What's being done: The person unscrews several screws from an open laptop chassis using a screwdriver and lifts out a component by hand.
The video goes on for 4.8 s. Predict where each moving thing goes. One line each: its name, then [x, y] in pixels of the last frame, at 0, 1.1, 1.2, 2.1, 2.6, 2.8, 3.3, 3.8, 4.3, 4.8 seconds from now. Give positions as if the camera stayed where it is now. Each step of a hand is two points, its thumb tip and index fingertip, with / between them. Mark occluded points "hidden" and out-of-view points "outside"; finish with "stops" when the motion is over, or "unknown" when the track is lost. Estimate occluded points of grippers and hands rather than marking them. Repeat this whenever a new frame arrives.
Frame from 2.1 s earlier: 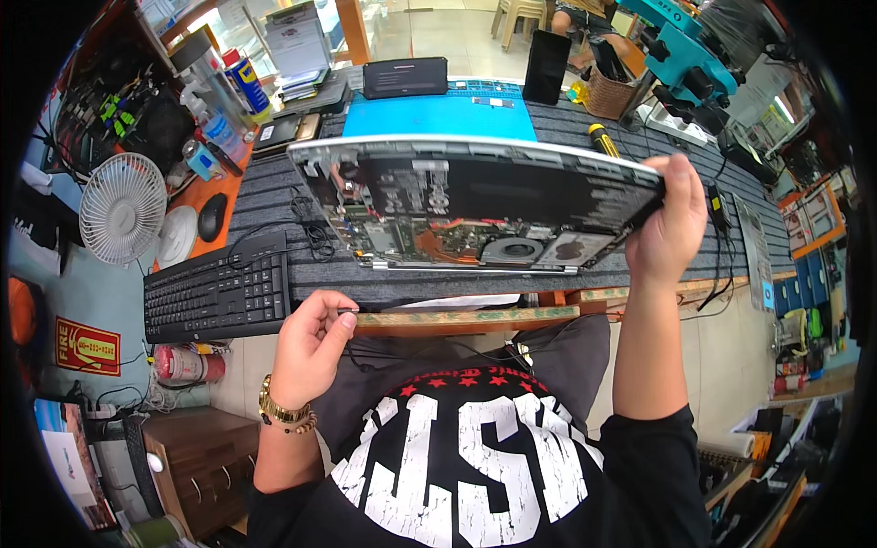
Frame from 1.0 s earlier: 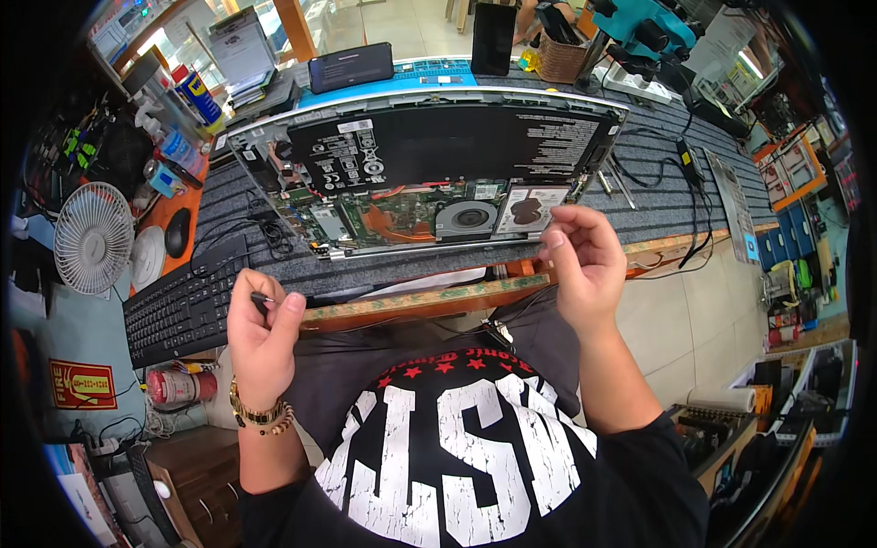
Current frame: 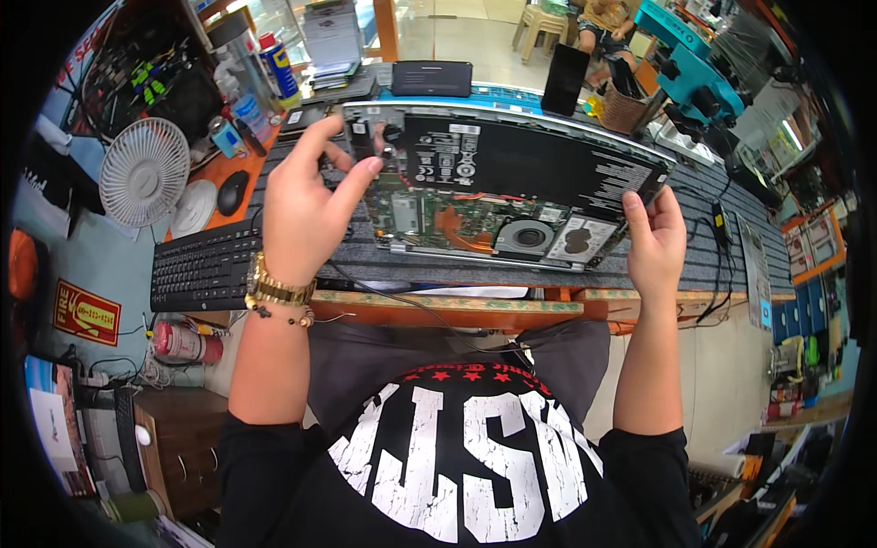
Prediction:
black wired keyboard: [212, 269] [212, 269] [212, 269] [212, 269] [212, 269] [212, 269] [212, 269] [222, 262] [179, 326] [195, 453]
black charger cable with power brick: [719, 226] [713, 231] [713, 231] [737, 227] [725, 233] [724, 230] [721, 227] [716, 226] hidden hidden
left hand: [374, 165]/[343, 126] [351, 195]/[346, 182] [350, 195]/[346, 182] [350, 243]/[349, 212] [160, 210]/[159, 190] [135, 211]/[136, 198] [177, 236]/[174, 226] [207, 270]/[206, 306] [244, 295]/[255, 284] [237, 432]/[241, 423]
right hand: [630, 195]/[631, 184] [633, 203]/[632, 196] [633, 203]/[631, 196] [367, 354]/[364, 327] [710, 345]/[689, 338] [723, 270]/[715, 274] [692, 205]/[694, 200] [689, 234]/[708, 212] [681, 229]/[694, 218] [682, 226]/[697, 219]

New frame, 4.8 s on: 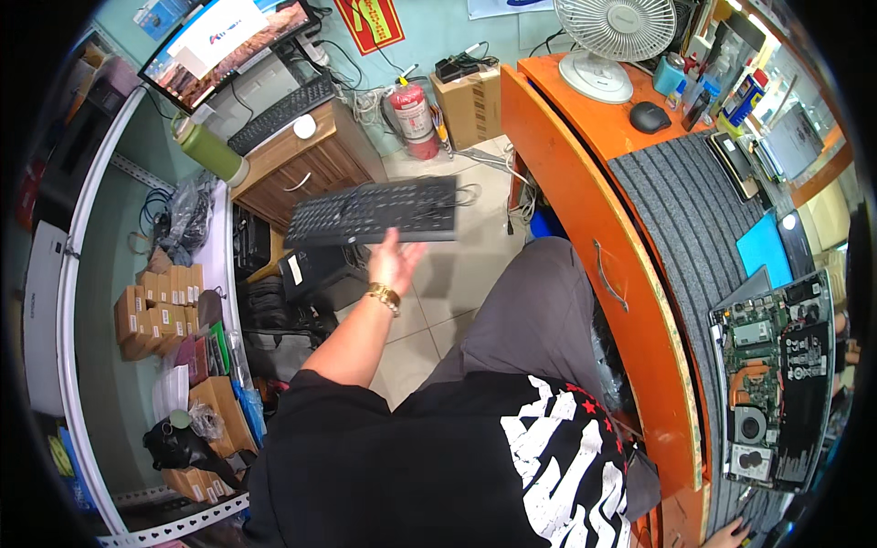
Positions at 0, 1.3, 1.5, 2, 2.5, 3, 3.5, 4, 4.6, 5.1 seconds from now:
open silver laptop: [778, 381] [778, 381] [778, 380] [770, 378] [756, 367] [747, 367] [747, 369] [749, 371] [749, 372] [732, 366]
black wired keyboard: [373, 212] [464, 303] [464, 303] [464, 303] hidden hidden hidden hidden hidden hidden
left hand: [393, 228]/[401, 227] [440, 178]/[438, 178] [662, 218]/[667, 222] [733, 291]/[726, 291] [736, 279]/[744, 267] [730, 277]/[734, 271] [729, 275]/[734, 268] [728, 274]/[733, 267] [728, 274]/[732, 266] [726, 278]/[732, 274]
right hand: [746, 515]/[752, 523] [756, 510]/[765, 488] [750, 493]/[755, 474] [755, 484]/[750, 473] [761, 456]/[766, 445] [755, 451]/[757, 443] [724, 470]/[756, 442] [727, 474]/[757, 442] [727, 474]/[757, 443] [777, 449]/[783, 458]

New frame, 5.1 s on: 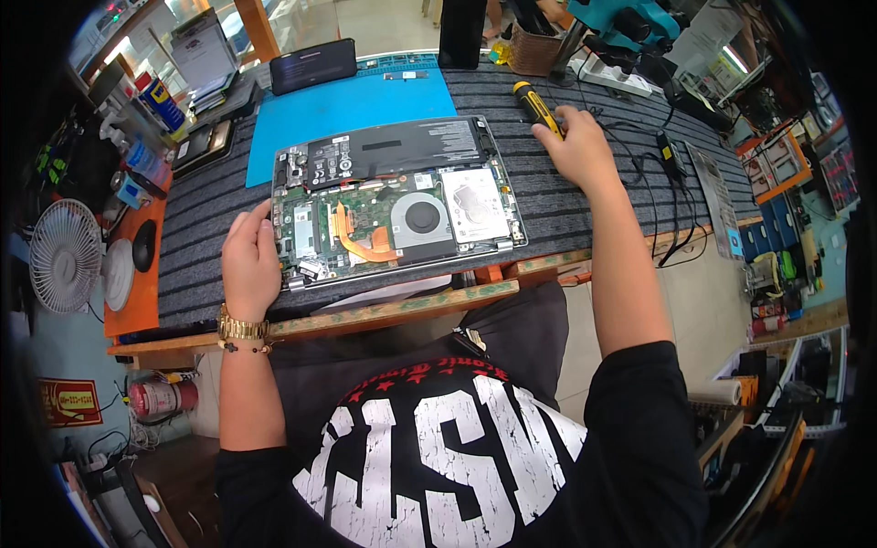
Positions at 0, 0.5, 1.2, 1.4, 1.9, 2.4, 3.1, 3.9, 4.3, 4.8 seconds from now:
yellow and black electric screwdriver: [545, 119] [611, 111] [593, 150] [590, 151] [580, 157] [585, 154] [587, 156] [609, 169] [375, 201] [243, 206]
left hand: [266, 224]/[273, 206] [270, 224]/[274, 206] [269, 222]/[274, 204] [269, 223]/[274, 205] [268, 224]/[273, 205] [268, 223]/[274, 205] [269, 224]/[273, 206] [341, 262]/[332, 240] [319, 277]/[316, 273] [252, 259]/[250, 263]
right hand: [539, 128]/[562, 114] [616, 89]/[593, 108] [571, 132]/[573, 137] unknown

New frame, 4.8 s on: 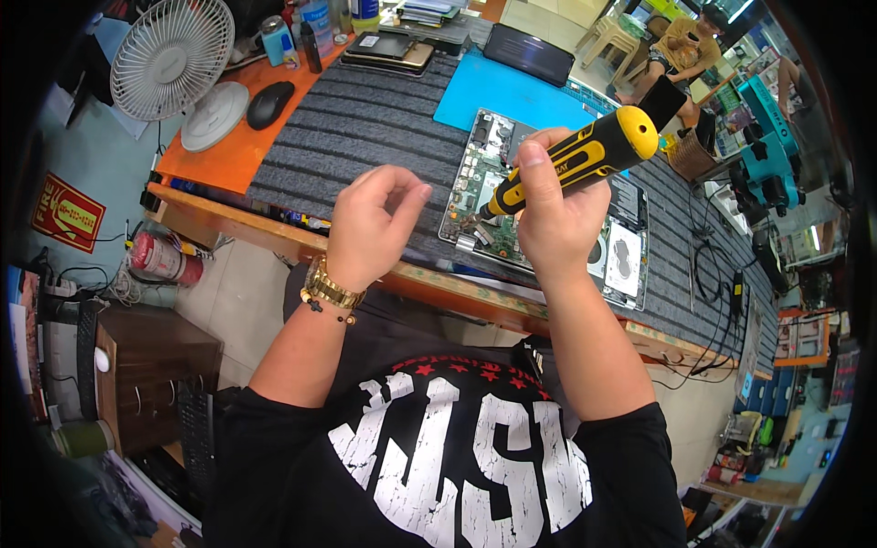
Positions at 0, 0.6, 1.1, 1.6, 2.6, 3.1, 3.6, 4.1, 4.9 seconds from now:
yellow and black electric screwdriver: [569, 162] [538, 147] [537, 145] [538, 142] [540, 144] [547, 144] [536, 140] [515, 135] [521, 134]
right hand: [520, 145]/[530, 150] [463, 164]/[481, 162] [463, 161]/[479, 157] [464, 156]/[482, 159] [466, 154]/[484, 161] [511, 133]/[510, 137] [485, 133]/[495, 137] [442, 155]/[466, 147] [449, 148]/[471, 146]

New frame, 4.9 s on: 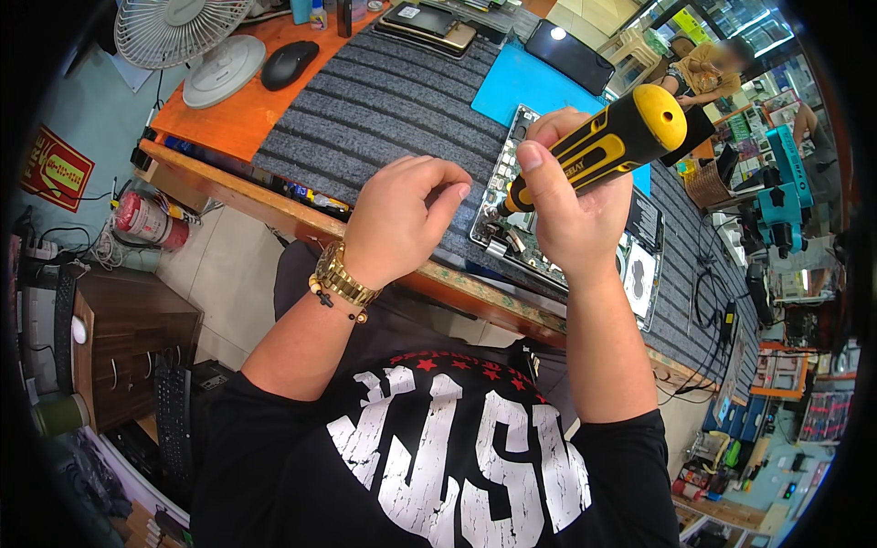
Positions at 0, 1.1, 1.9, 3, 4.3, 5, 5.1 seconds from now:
yellow and black electric screwdriver: [595, 151] [598, 153] [646, 171] [729, 323] stops
left hand: [462, 189]/[462, 183] [464, 184]/[455, 185] [470, 208]/[471, 203] [454, 191]/[446, 197] [452, 192]/[445, 195] [461, 198]/[456, 193] [460, 195]/[455, 193]
right hand: [514, 149]/[536, 151] [522, 146]/[540, 153] [630, 136]/[616, 147] [720, 301]/[717, 306] stops

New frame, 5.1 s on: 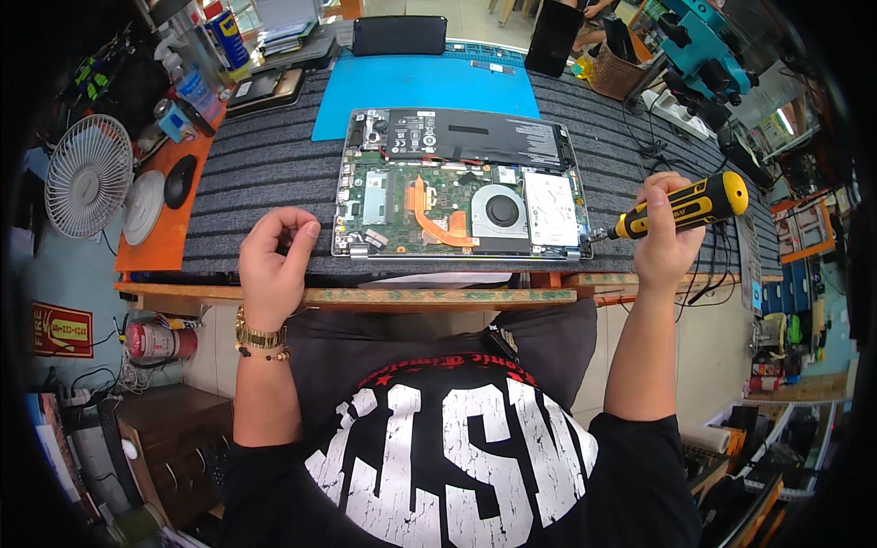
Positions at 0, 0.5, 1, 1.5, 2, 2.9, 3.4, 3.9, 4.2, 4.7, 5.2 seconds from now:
yellow and black electric screwdriver: [679, 208] [678, 207] [715, 244] [696, 254] [715, 258] [686, 246] [644, 230] [626, 227] [637, 202] [644, 213] [645, 217]
left hand: [313, 225]/[312, 225] [289, 219]/[298, 241] [470, 274]/[478, 267] [525, 301]/[535, 288] [363, 160]/[363, 148] [309, 97]/[307, 87] [334, 117]/[330, 117] [367, 146]/[344, 160] [368, 160]/[365, 173] [362, 161]/[367, 165] [355, 171]/[361, 163]

